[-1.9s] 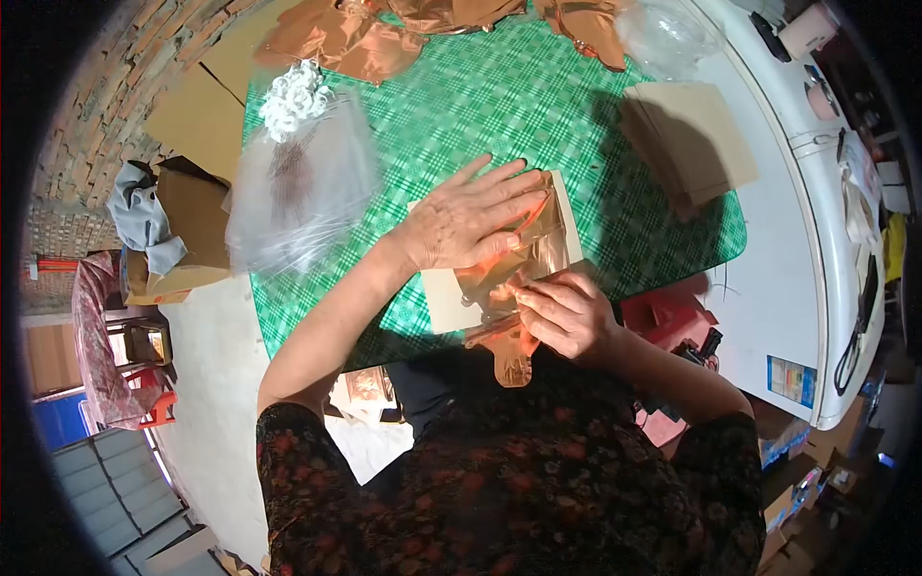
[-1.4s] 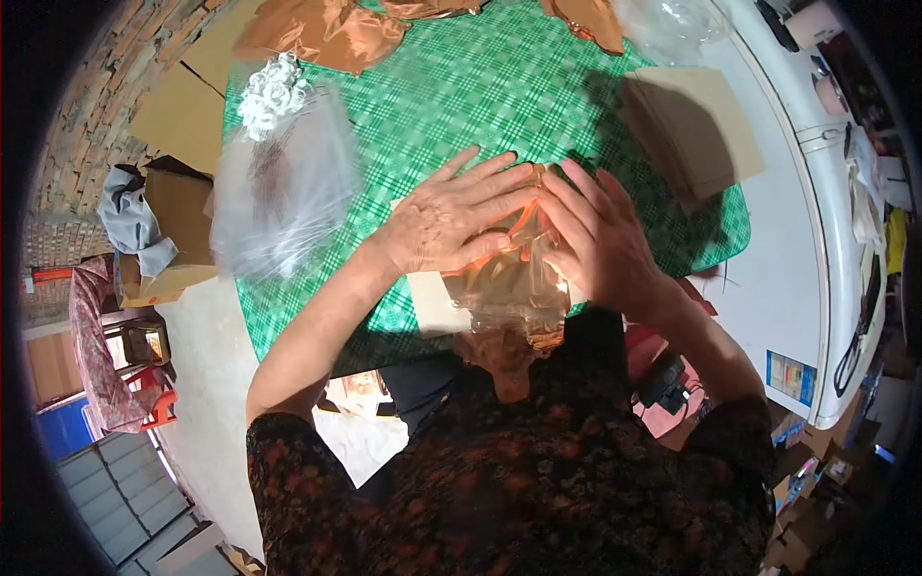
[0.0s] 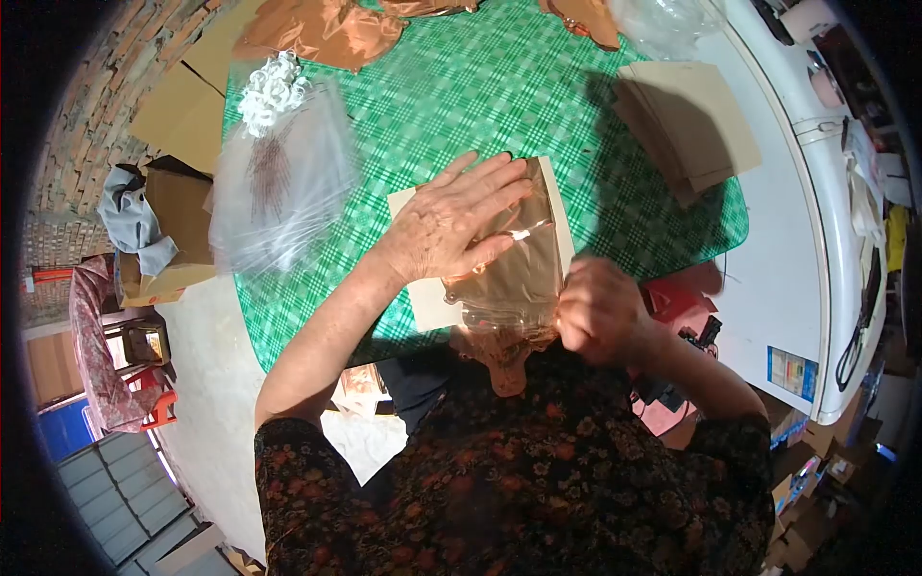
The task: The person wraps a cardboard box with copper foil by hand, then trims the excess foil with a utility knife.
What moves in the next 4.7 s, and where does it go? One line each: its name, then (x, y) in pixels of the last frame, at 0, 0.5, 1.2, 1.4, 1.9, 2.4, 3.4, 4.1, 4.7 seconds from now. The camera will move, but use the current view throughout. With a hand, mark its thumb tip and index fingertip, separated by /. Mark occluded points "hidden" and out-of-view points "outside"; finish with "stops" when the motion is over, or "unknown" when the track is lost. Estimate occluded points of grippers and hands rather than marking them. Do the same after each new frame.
stack of copper foil balloons: (506, 268) (503, 275) (499, 284) (497, 285) (501, 284) (492, 255) hidden (494, 246) (497, 244)
FALL printed cardboard card: (432, 295) (432, 295) (432, 295) (432, 295) (432, 295) (485, 234) (545, 269) (649, 181) (464, 63)
left hand: (507, 241)/(524, 184) (506, 244)/(520, 187) (524, 232)/(538, 168) (524, 233)/(539, 171) (525, 234)/(542, 181) (505, 199)/(527, 153) unknown
right hand: (567, 315)/(556, 313) (525, 253)/(533, 181) (527, 253)/(532, 184) (534, 275)/(535, 204) (564, 338)/(558, 308) (562, 314)/(555, 265) (601, 313)/(604, 306) (748, 191)/(753, 155) (584, 159)/(574, 144)

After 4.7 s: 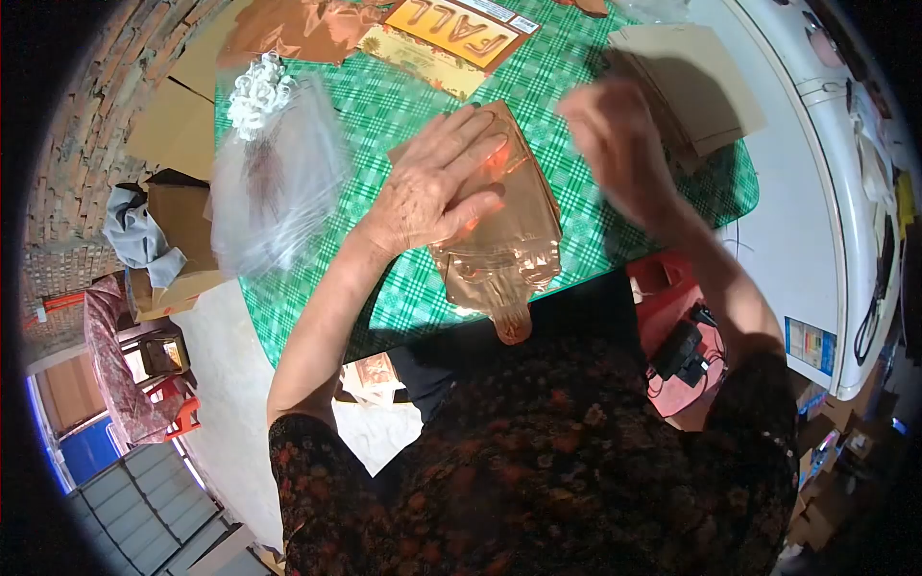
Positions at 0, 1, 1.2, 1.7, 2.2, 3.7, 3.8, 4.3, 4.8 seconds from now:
left hand: (497, 201)/(499, 139) (458, 151)/(476, 115) (474, 176)/(486, 125) (461, 188)/(503, 126) (455, 187)/(510, 136) (477, 174)/(494, 152) stops
right hand: (578, 129)/(565, 114) (554, 201)/(533, 182) (548, 205)/(533, 187) (515, 204)/(486, 184) (505, 240)/(492, 203) (546, 272)/(545, 230) (544, 272)/(542, 234) (521, 256)/(518, 223) (525, 233)/(522, 197)

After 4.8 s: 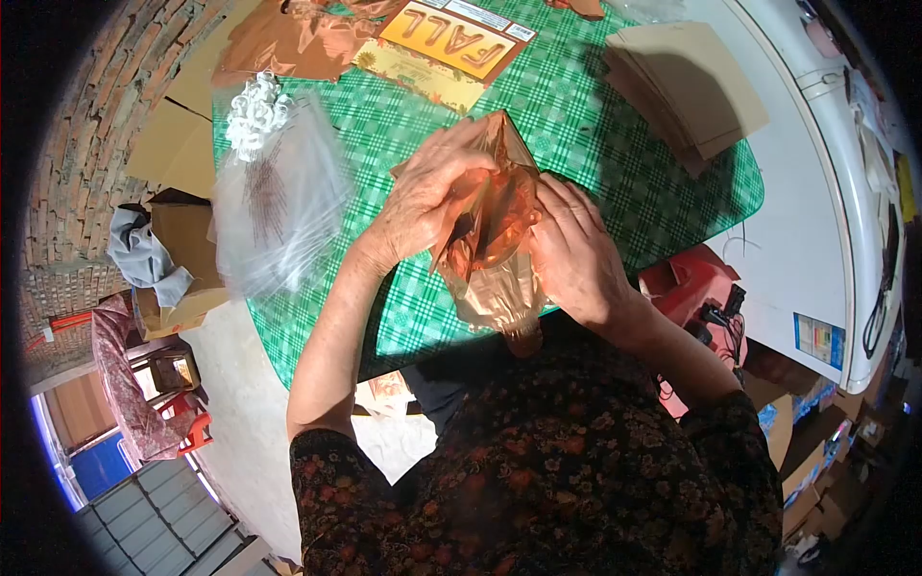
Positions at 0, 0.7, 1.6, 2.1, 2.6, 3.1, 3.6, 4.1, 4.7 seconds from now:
left hand: (484, 192)/(493, 168) (488, 193)/(495, 169) (481, 200)/(504, 163) (489, 211)/(496, 133) (490, 199)/(506, 161) (500, 196)/(510, 168) (501, 202)/(514, 168) (504, 201)/(511, 158) (508, 206)/(520, 165)
right hand: (532, 247)/(528, 212) (484, 266)/(488, 207) (469, 291)/(487, 221) (545, 211)/(487, 193) (496, 261)/(480, 199) (475, 309)/(482, 232) (516, 346)/(522, 294) (559, 291)/(573, 225) (578, 279)/(578, 247)

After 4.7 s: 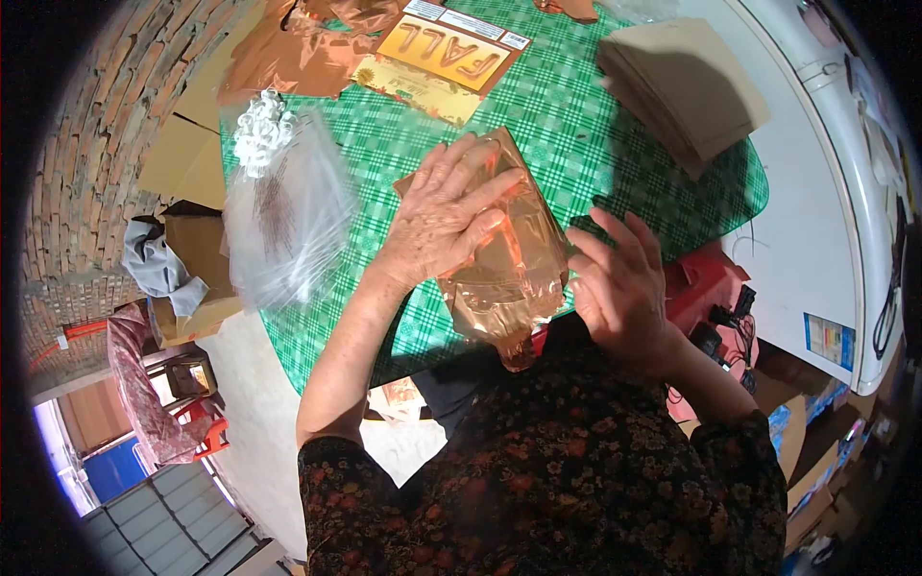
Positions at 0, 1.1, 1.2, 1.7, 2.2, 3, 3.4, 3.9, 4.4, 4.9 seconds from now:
stack of copper foil balloons: (503, 251) (477, 253) (475, 254) (464, 255) (458, 259) (461, 262) (474, 267) stops
FALL printed cardboard card: (442, 63) (442, 63) (442, 63) (432, 58) (440, 46) (446, 118) (438, 155) (449, 162) (450, 165) (453, 171)
left hand: (506, 217)/(517, 175) (500, 220)/(517, 174) (501, 221)/(517, 174) (502, 222)/(516, 173) (499, 217)/(513, 175) (504, 223)/(518, 172) (505, 227)/(500, 166) (504, 231)/(498, 182) (475, 196)/(490, 167) (480, 206)/(496, 178)
right hand: (577, 288)/(575, 256) (527, 153)/(536, 120) (490, 92)/(502, 48) (447, 50)/(476, 14) (464, 7)/outside (440, 59)/(441, 58) (427, 96)/(429, 93) (434, 98)/(431, 92) (437, 103)/(432, 96) (438, 105)/(435, 101)

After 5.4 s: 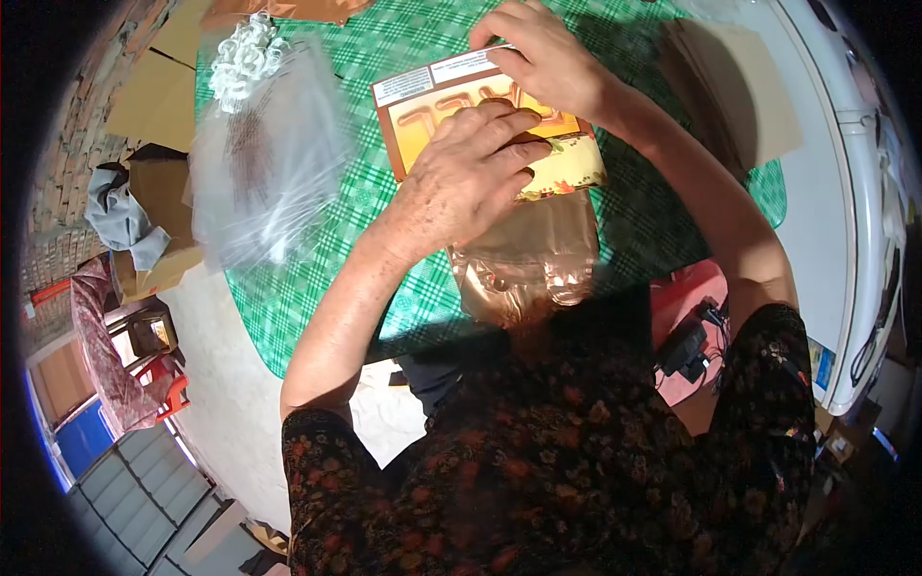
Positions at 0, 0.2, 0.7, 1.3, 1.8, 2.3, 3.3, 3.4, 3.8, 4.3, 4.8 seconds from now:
stack of copper foil balloons: (524, 249) (524, 249) (512, 279) (510, 278) (522, 304) (513, 226) (523, 211) stops
FALL printed cardboard card: (488, 130) (487, 126) (492, 134) (496, 137) (499, 164) (496, 164) (495, 176) stops
left hand: (523, 180)/(544, 149) (521, 181)/(541, 150) (527, 186)/(550, 157) (523, 180)/(540, 161) (529, 211)/(548, 193) (524, 224)/(528, 171) (480, 216)/(450, 150) (500, 229)/(470, 167) (572, 300)/(544, 199) (571, 288)/(548, 197) (555, 276)/(551, 199)
right hand: (487, 51)/outside (537, 183)/(522, 141) (554, 286)/(534, 243) (553, 293)/(528, 254) (566, 295)/(544, 276) (550, 217)/(553, 210) (552, 185)/(550, 182) (551, 188)/(553, 186) (547, 196)/(548, 185) (590, 269)/(595, 222) (545, 335)/(573, 232)

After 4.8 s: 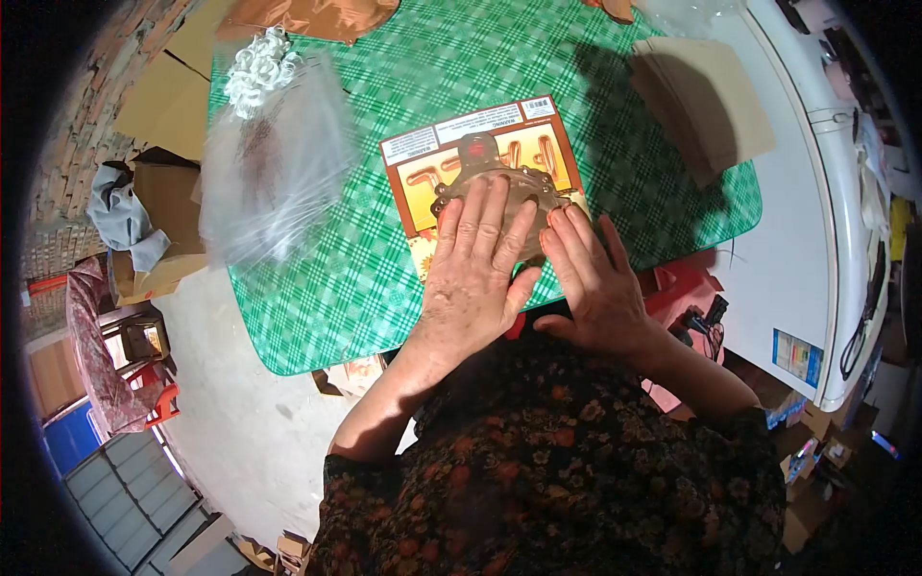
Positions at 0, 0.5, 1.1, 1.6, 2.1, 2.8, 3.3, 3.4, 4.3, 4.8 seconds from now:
stack of copper foil balloons: (509, 206) (499, 208) (492, 205) (490, 206) (487, 205) (488, 206) (491, 208) (490, 209) (490, 215) (498, 213)
left hand: (537, 272)/(531, 201) (550, 295)/(540, 225) (549, 296)/(536, 227) stops
right hand: (528, 328)/(553, 233) (543, 310)/(552, 235) (524, 210)/(509, 158) (513, 203)/(517, 184) (501, 208)/(478, 167) (491, 196)/(482, 157) (502, 192)/(485, 160) (502, 192)/(489, 168) (501, 174)/(495, 161) (489, 189)/(491, 156)

